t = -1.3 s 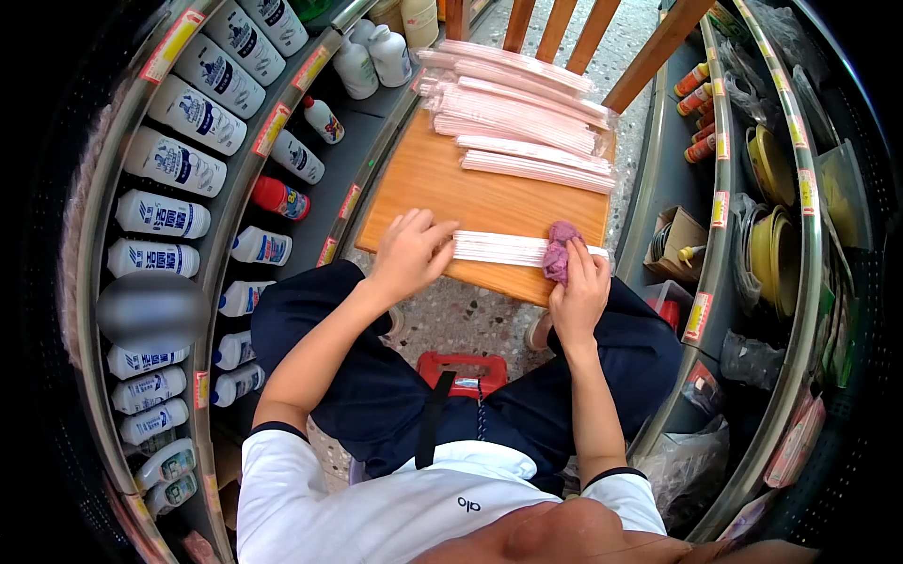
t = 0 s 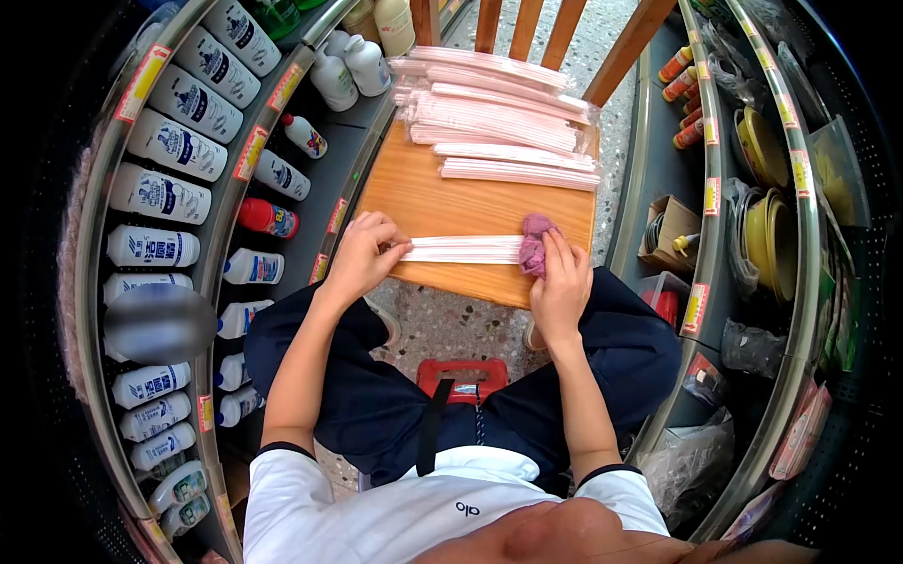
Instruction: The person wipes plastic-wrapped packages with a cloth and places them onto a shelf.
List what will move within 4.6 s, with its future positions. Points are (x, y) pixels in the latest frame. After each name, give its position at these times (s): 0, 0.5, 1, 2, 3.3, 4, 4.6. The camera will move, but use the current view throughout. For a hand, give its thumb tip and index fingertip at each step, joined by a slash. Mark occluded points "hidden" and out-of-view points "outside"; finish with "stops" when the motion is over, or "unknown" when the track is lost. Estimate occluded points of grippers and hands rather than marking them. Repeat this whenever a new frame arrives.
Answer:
plastic-wrapped pack of pink-white straws: (478, 250) (482, 251) (451, 256) (108, 334) (70, 392) stops
purple cloth: (535, 244) (566, 242) (578, 237) (515, 218) (509, 218) (509, 218) (499, 231)
left hand: (406, 248)/(400, 243) (404, 250)/(398, 245) (383, 271)/(379, 241) (155, 420)/(139, 411) (76, 398)/(75, 399) (65, 392)/(56, 389) (408, 291)/(379, 252)
right hand: (547, 272)/(548, 235) (578, 268)/(581, 238) (588, 265)/(593, 231) (519, 229)/(511, 206) (519, 236)/(518, 211) (519, 231)/(519, 206) (509, 226)/(501, 197)

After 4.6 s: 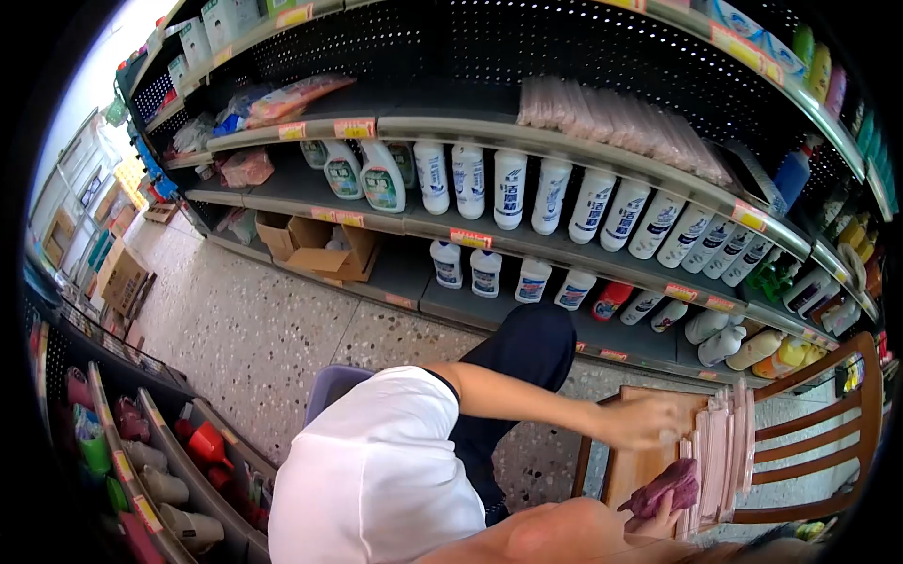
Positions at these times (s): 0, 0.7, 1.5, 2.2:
purple cloth: (667, 489) (673, 461) (636, 463) (695, 463)
left hand: (656, 452)/(680, 431) (661, 469)/(659, 458) (674, 436)/(668, 437) (717, 432)/(712, 423)
right hand: (678, 494)/(684, 484) (670, 470)/(675, 463) (647, 471)/(650, 456) (711, 501)/(720, 497)

